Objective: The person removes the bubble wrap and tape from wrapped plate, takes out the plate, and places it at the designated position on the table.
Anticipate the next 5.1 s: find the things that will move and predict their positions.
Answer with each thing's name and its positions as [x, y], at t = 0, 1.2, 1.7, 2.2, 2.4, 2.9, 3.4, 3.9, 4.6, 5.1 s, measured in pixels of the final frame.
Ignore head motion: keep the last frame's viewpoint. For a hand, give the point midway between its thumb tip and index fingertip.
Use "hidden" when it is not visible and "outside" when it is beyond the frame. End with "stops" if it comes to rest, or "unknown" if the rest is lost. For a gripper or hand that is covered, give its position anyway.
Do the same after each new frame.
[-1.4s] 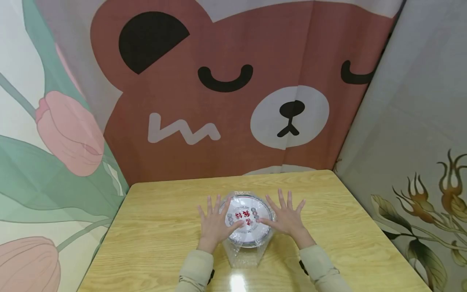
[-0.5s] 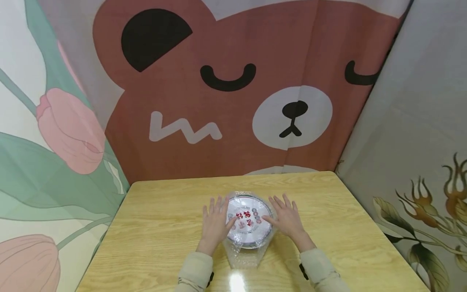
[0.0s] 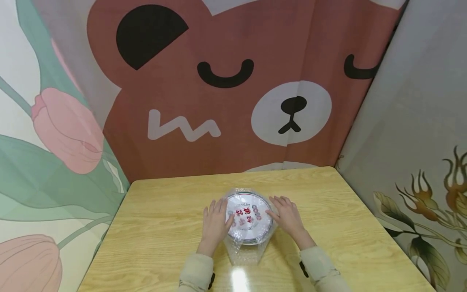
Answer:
left hand: [232, 208] [232, 216] [232, 220] [235, 224] [235, 224] [236, 226] stops
right hand: [270, 205] [270, 212] [270, 214] [269, 215] [268, 215] [267, 217] [266, 216] [264, 216] [261, 216] [258, 216]

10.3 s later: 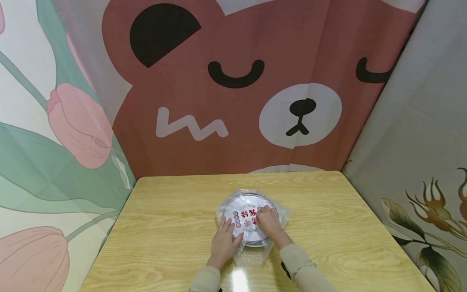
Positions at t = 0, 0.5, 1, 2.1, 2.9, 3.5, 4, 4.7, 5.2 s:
right hand: [260, 220] [260, 220] [260, 220] [264, 222] [269, 224] [272, 226] [275, 227] stops

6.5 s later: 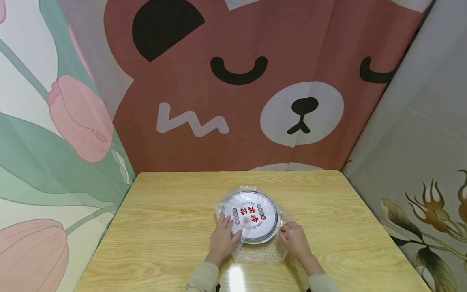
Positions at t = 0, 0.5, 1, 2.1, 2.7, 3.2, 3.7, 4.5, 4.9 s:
right hand: [283, 234] [286, 235] [289, 237] [293, 242] [293, 246] [292, 243] [291, 231] [294, 226] [293, 222]

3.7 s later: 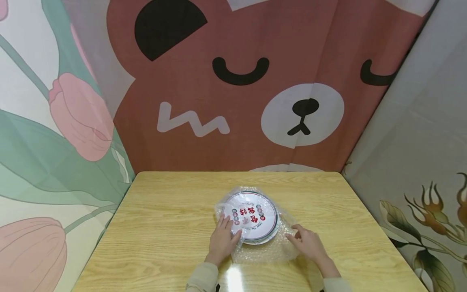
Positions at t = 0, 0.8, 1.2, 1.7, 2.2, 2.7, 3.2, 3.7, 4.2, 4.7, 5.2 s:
right hand: [291, 232] [294, 227] [292, 223] [285, 215] [281, 211] [273, 212] [268, 212] [266, 215] stops

